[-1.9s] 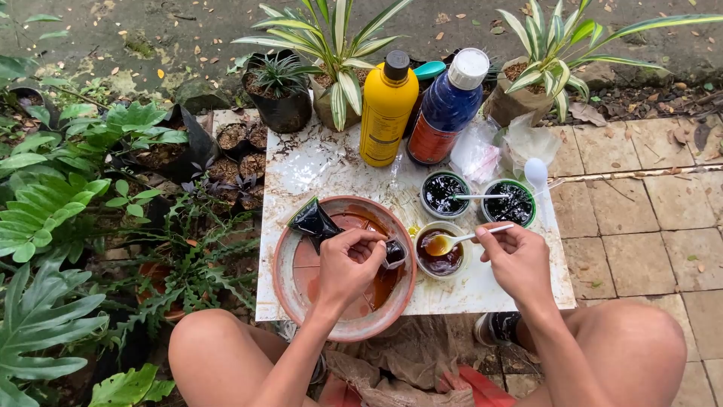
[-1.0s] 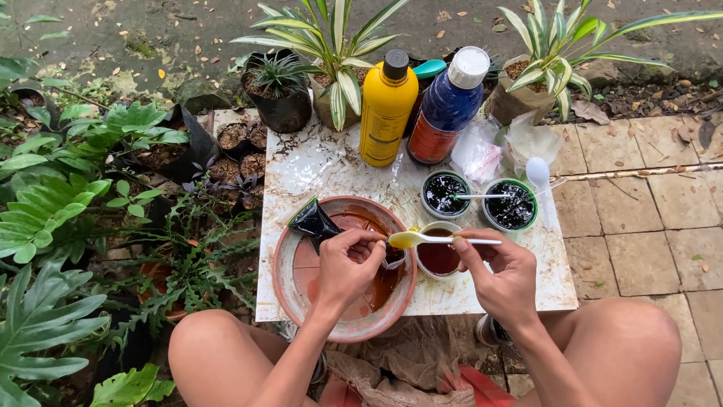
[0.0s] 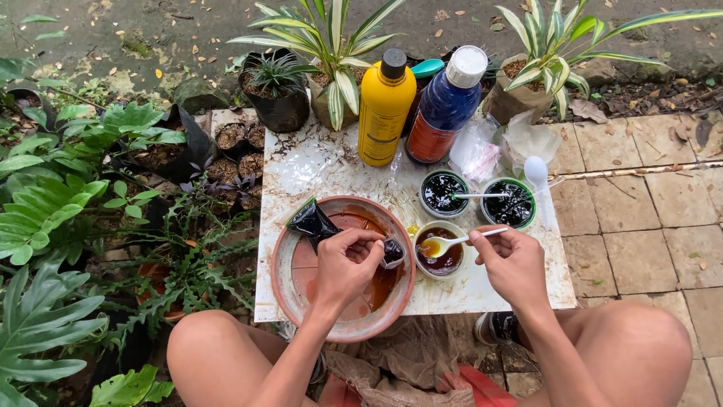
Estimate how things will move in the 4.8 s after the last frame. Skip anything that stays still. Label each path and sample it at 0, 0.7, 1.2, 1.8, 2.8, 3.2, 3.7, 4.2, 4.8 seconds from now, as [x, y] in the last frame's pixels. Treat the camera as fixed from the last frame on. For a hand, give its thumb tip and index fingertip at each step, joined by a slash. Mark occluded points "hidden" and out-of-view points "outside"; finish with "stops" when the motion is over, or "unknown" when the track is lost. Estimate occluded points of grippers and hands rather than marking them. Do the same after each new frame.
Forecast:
right hand: [475, 236]/[474, 232] [483, 233]/[479, 229] [484, 225]/[480, 220] [469, 239]/[465, 232] [473, 237]/[473, 233] [490, 229]/[488, 225] [476, 230]/[474, 226] [479, 234]/[476, 226] [473, 237]/[473, 231]

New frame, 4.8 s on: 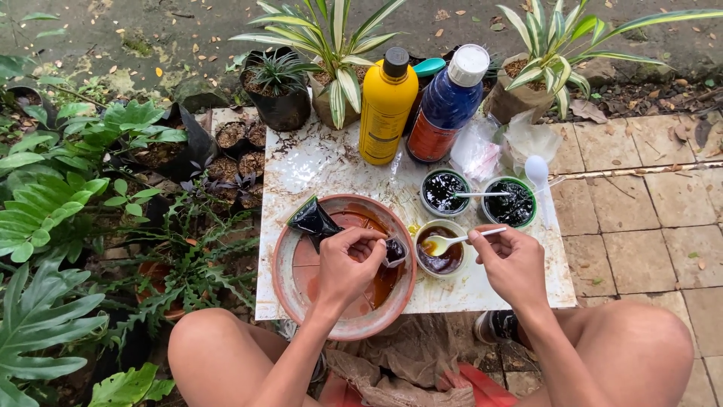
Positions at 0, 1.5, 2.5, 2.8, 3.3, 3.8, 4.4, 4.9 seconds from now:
white plastic spoon: [462, 239] [443, 240] [469, 241] stops
left hand: [381, 246]/[386, 238] [382, 244]/[386, 237] [379, 244]/[383, 237] [380, 243]/[384, 236] [379, 242]/[386, 239] [382, 241]/[388, 236] [388, 240]/[398, 214] [395, 243]/[400, 221]
right hand: [473, 236]/[474, 229] [458, 244]/[455, 236] [484, 234]/[504, 221] [477, 228]/[496, 210] [385, 275]/[394, 256] [388, 273]/[388, 265] [401, 275]/[398, 266] [403, 277]/[399, 267]

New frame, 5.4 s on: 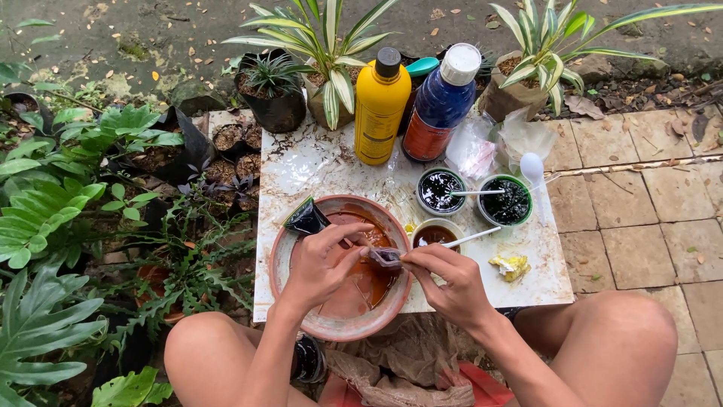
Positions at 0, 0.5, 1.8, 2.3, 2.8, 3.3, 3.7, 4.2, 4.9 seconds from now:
left hand: [365, 247]/[372, 225] [359, 246]/[365, 226] [381, 252]/[382, 221] [379, 259]/[382, 231] [382, 257]/[382, 230] [382, 256]/[382, 231] [379, 255]/[378, 228] [370, 251]/[376, 227] [371, 249]/[375, 228]
right hand: [407, 259]/[399, 260] [404, 253]/[402, 242] [402, 251]/[396, 246] [402, 257]/[397, 253] [403, 255]/[398, 251] [405, 255]/[400, 251] [406, 253]/[401, 249] [405, 253]/[399, 248] [409, 250]/[402, 241]

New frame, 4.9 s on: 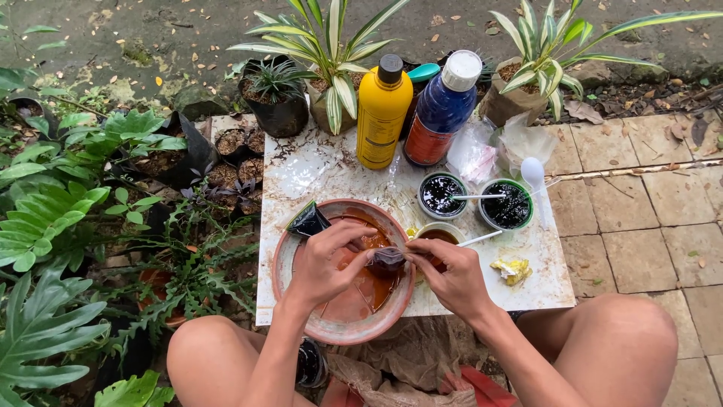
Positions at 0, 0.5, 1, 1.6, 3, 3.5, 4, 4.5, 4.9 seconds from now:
left hand: [373, 251]/[377, 231] [377, 255]/[381, 229] [379, 257]/[384, 229] [377, 249]/[384, 237] [393, 270]/[390, 270] [387, 268]/[384, 267] stops
right hand: [411, 253]/[404, 244] [411, 252]/[405, 242] [406, 253]/[402, 242] [406, 252]/[403, 243] [401, 265]/[400, 248] [479, 226]/[485, 221] [477, 235]/[487, 247] [464, 234]/[468, 231] [466, 233]/[471, 224]

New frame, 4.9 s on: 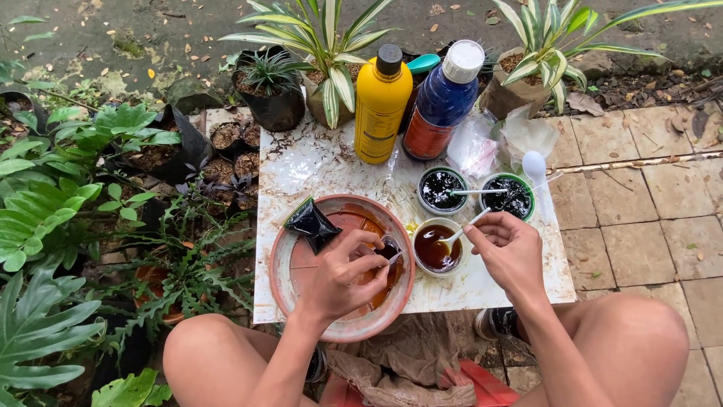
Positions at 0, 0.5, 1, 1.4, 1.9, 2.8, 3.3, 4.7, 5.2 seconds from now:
white plastic spoon: [461, 232] [463, 235] [473, 227] [466, 221] [435, 222] [464, 228] [462, 229] [446, 219] [434, 231]
right hand: [466, 230]/[470, 220] [468, 231]/[468, 223] [491, 217]/[488, 216] [486, 210]/[483, 210] [448, 215]/[447, 211] [474, 219]/[475, 214] [464, 223]/[468, 216] [461, 210]/[463, 206] [441, 231]/[443, 224]

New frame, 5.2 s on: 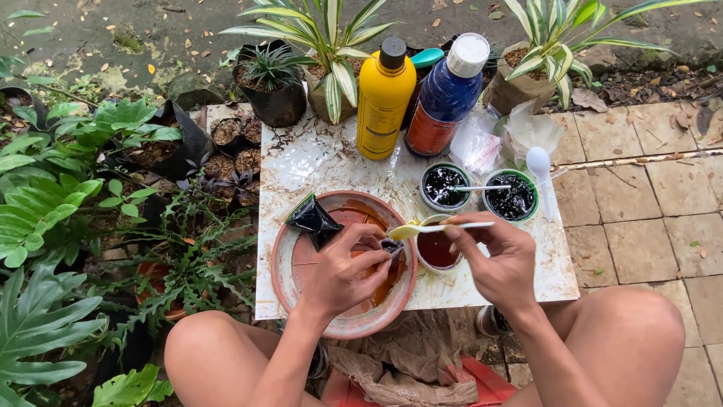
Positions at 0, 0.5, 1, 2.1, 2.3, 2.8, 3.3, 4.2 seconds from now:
white plastic spoon: [437, 227] [465, 226] [463, 229] [467, 217] [457, 217] [434, 232] [482, 212] [464, 227]
right hand: [444, 227]/[447, 220] [476, 218]/[477, 210] [465, 223]/[468, 216] [485, 208]/[487, 205] [474, 208]/[476, 203] [443, 232]/[443, 226] [499, 205]/[500, 199] [471, 222]/[473, 216]

